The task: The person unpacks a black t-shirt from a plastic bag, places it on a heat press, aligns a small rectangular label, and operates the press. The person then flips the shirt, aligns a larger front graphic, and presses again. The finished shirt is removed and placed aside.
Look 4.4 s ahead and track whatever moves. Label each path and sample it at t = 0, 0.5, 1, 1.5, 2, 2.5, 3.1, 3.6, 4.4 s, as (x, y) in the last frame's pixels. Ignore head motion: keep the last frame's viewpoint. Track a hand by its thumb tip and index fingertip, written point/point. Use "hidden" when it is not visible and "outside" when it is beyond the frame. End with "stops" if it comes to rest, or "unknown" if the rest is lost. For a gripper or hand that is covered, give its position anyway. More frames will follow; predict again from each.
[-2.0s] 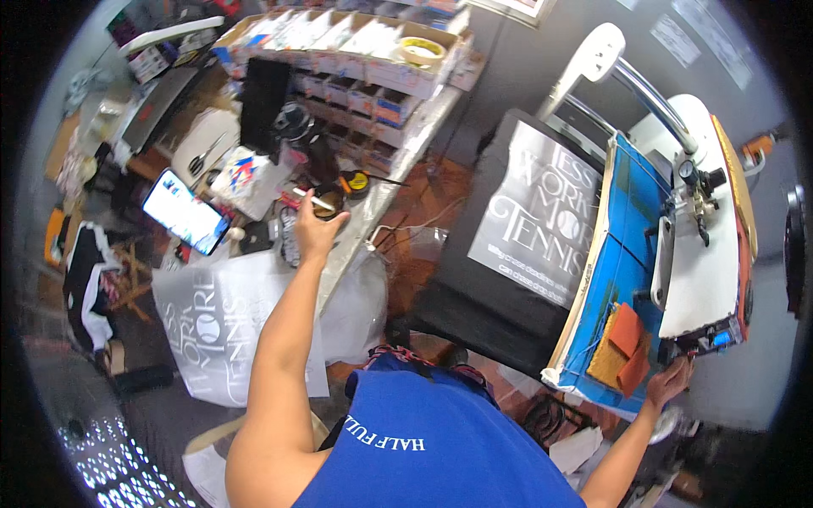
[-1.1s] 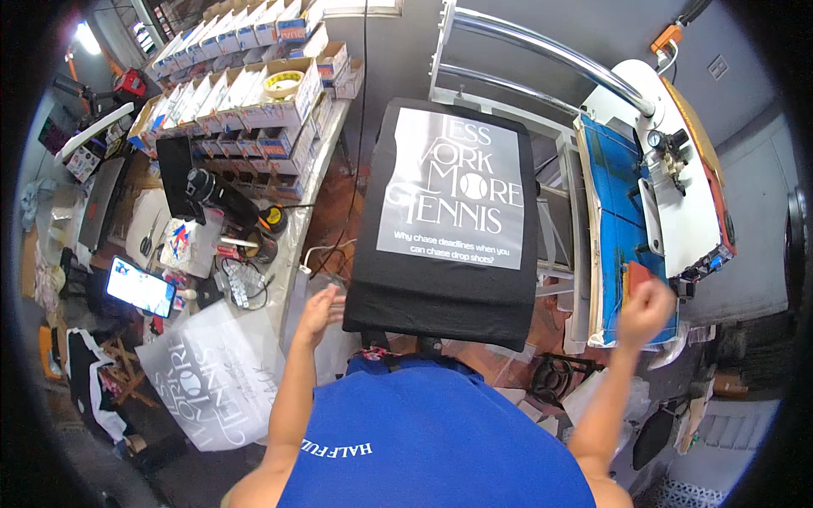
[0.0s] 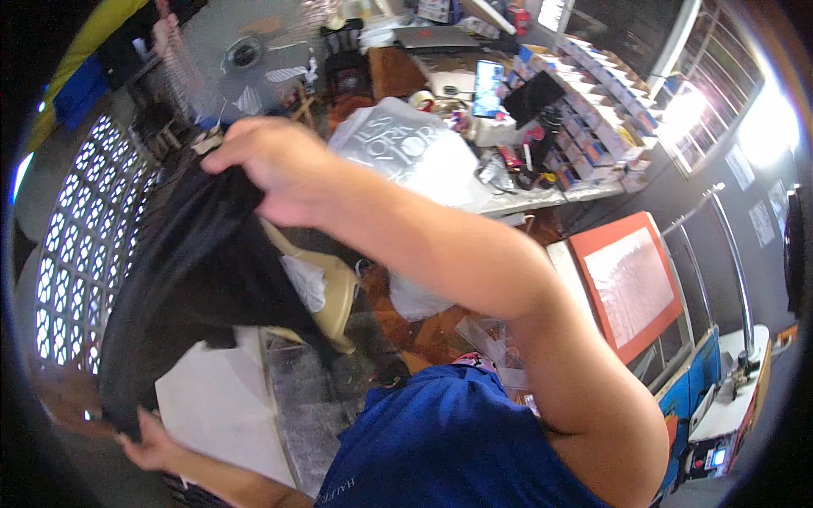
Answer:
black t-shirt with tennis print: (197, 273) (144, 429) (209, 396) (340, 104) (340, 104) (340, 104) (340, 104) (340, 104) hidden
large translucent transfer film: hidden (144, 389) (187, 399) (187, 399) (187, 399) (187, 399) (187, 399) hidden hidden
plain black t-shirt: hidden hidden hidden hidden hidden hidden (384, 165) (493, 243) (546, 337)
stack of printed transfer sheets: (406, 150) (406, 150) (406, 150) (387, 181) (397, 173) (406, 152) (408, 140) (393, 181) (418, 157)
left hand: (122, 434)/(119, 413) (202, 506)/(202, 504) (259, 421)/(247, 427) (354, 206)/(344, 208) (354, 164)/(355, 179) (364, 85)/(366, 88) (367, 88)/(370, 88) (354, 187)/(353, 184) (543, 327)/(555, 325)
right hand: (210, 173)/(216, 167) (211, 352)/(208, 346) (404, 315)/(407, 311) (481, 285)/(479, 284) (448, 245)/(446, 246) (405, 191)/(403, 195) (401, 151)/(407, 155) (516, 224)/(499, 215) (560, 343)/(574, 325)

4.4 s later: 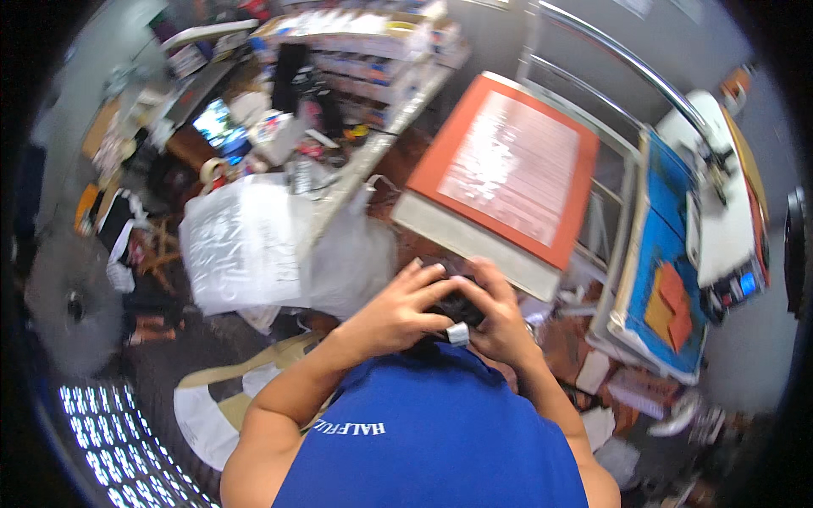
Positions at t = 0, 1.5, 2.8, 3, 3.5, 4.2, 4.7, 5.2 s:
plain black t-shirt: (455, 311) (503, 193) (482, 229) stops
small red silicone pad: (669, 284) (669, 284) (672, 283) (668, 292) (501, 185) (522, 155) hidden hidden
left hand: (430, 324)/(441, 314) (435, 89)/(431, 82) (379, 182)/(376, 182) (393, 165)/(392, 161) (496, 168)/(502, 162) (514, 153)/(517, 152) (507, 151)/(504, 144) (509, 151)/(509, 148)
right hand: (465, 318)/(465, 293) (607, 183)/(617, 184) (667, 296)/(683, 307) (663, 300)/(686, 309) (508, 194)/(513, 194) (527, 165)/(531, 160) stops

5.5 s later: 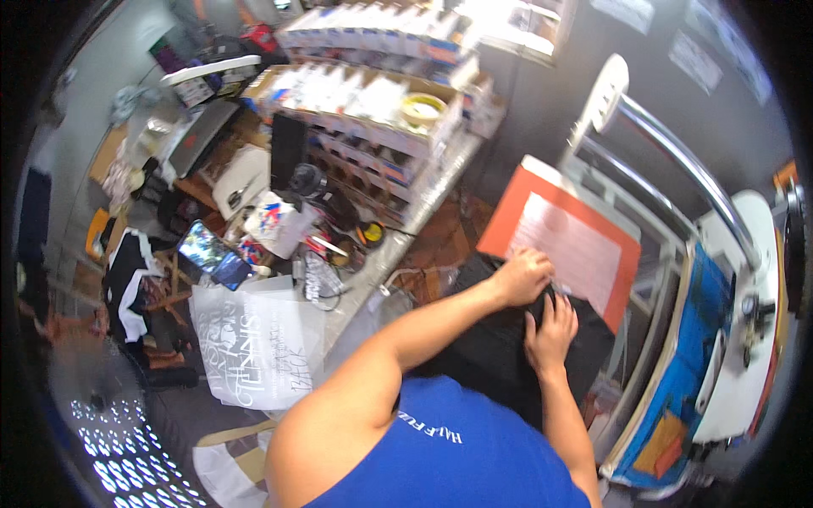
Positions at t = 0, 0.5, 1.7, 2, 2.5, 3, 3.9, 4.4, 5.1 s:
small rectangular neck label: hidden hidden (378, 128) (485, 349) (548, 319) (547, 304) (546, 305) (548, 305) (548, 314)
left hand: (542, 280)/(545, 274) (282, 103)/(282, 103) (377, 118)/(383, 112) (497, 344)/(505, 319) (521, 307)/(525, 287) (523, 313)/(524, 303) unknown
right hand: (530, 317)/(550, 297) (544, 328)/(561, 312) (528, 355)/(536, 346) (487, 353)/(494, 339) (554, 321)/(558, 321) (552, 332)/(560, 328) (550, 338)/(555, 317) (553, 329)/(555, 317) (707, 421)/(702, 434)

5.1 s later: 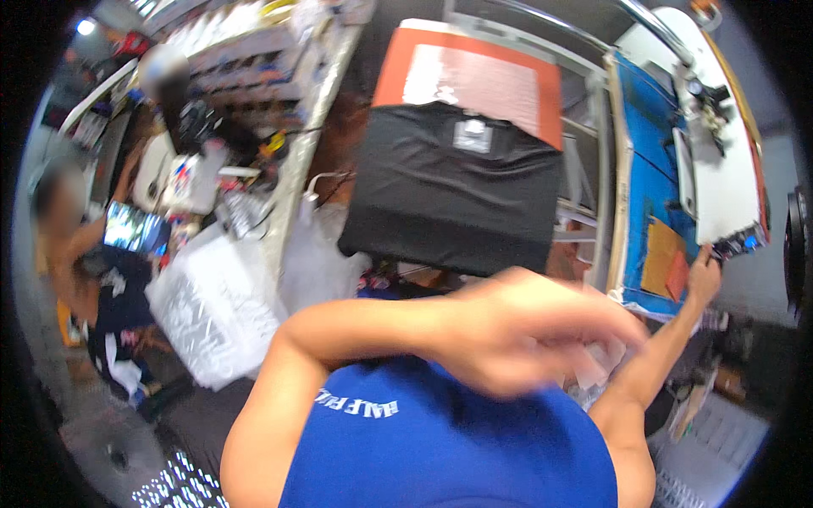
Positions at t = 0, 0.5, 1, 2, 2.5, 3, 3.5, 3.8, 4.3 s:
sliding heat press head: (683, 171) (609, 144) (484, 121) (499, 135) stops
right hand: (704, 241)/(704, 259) (654, 215)/(688, 220) (507, 153)/(609, 106) (326, 257)/(308, 252) (373, 482)/(363, 485) (376, 499)/(374, 501) (378, 506)/(380, 505) outside outside

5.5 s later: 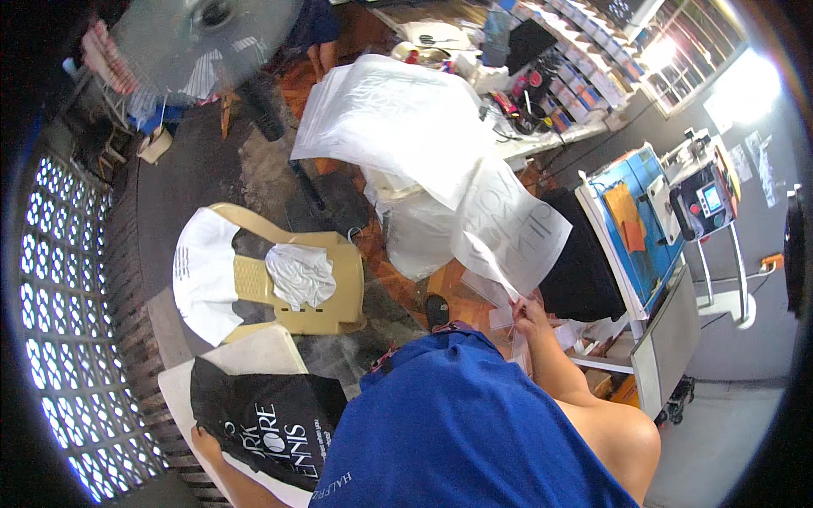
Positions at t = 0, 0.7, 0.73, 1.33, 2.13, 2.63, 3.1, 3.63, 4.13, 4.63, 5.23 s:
black t-shirt with tennis print: (267, 419) (347, 322) (353, 318) (503, 300) (649, 405) (690, 341) (667, 337) (674, 344) (638, 338) (616, 324) (616, 324)
sliding heat press head: (661, 216) (661, 216) (661, 216) (661, 216) (661, 216) (661, 216) (661, 216) (661, 216) (661, 216) (661, 216) (701, 251)
small chest logo transfer film: hidden hidden hidden hidden hidden (691, 356) (687, 322) (701, 339) hidden hidden hidden
left hand: (199, 428)/(195, 424) (361, 355)/(353, 352) (369, 352)/(361, 350) (492, 316)/(506, 300) (639, 344)/(645, 343) (703, 259)/(702, 251) (688, 264)/(689, 251) (661, 332)/(668, 319) (628, 337)/(624, 333) (687, 258)/(688, 245) (684, 287)/(687, 265)
right hand: (517, 297)/(517, 294) (470, 193)/(467, 192) (467, 197)/(466, 196) (498, 360)/(502, 349) (664, 451)/(669, 443) (714, 363)/(712, 364) (699, 328)/(701, 327) (707, 335)/(707, 333) (644, 411)/(639, 417) (622, 432)/(618, 434) (651, 421)/(644, 424)

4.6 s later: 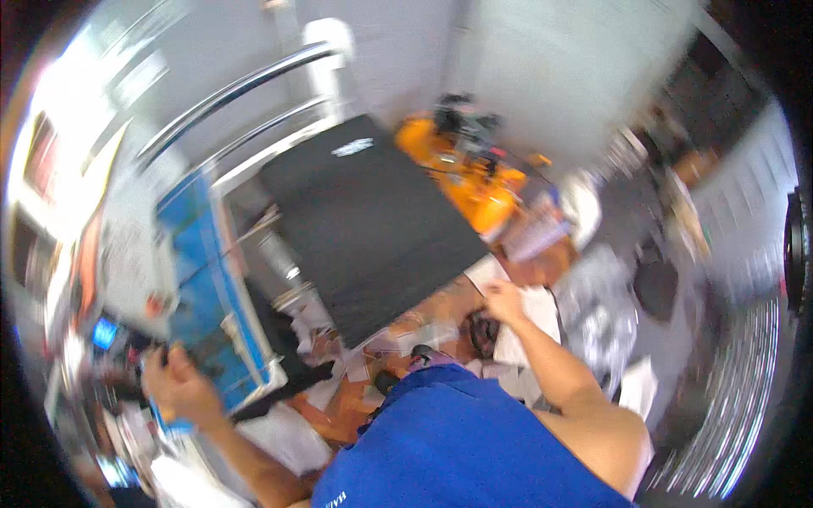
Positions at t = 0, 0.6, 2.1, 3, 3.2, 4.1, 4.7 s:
plain black t-shirt: (286, 356) (286, 356) (286, 356) (228, 358) (210, 369) (146, 342) (208, 322)
sliding heat press head: (159, 286) (175, 268) (351, 163) (331, 190) (316, 167) stops
small rectangular neck label: hidden hidden (197, 330) (197, 330) (197, 330) (130, 286) (175, 241)
left hand: (186, 351)/(171, 349) (225, 336)/(196, 332) (177, 316)/(176, 313) (186, 306)/(189, 298) (157, 359)/(156, 351) (90, 340)/(91, 336) (127, 286)/(129, 285)
right hand: (483, 289)/(486, 289) (450, 356)/(455, 357) (411, 151)/(436, 122) (357, 179)/(375, 166) (243, 285)/(243, 274) (194, 206)/(203, 201) (227, 186)/(227, 191)

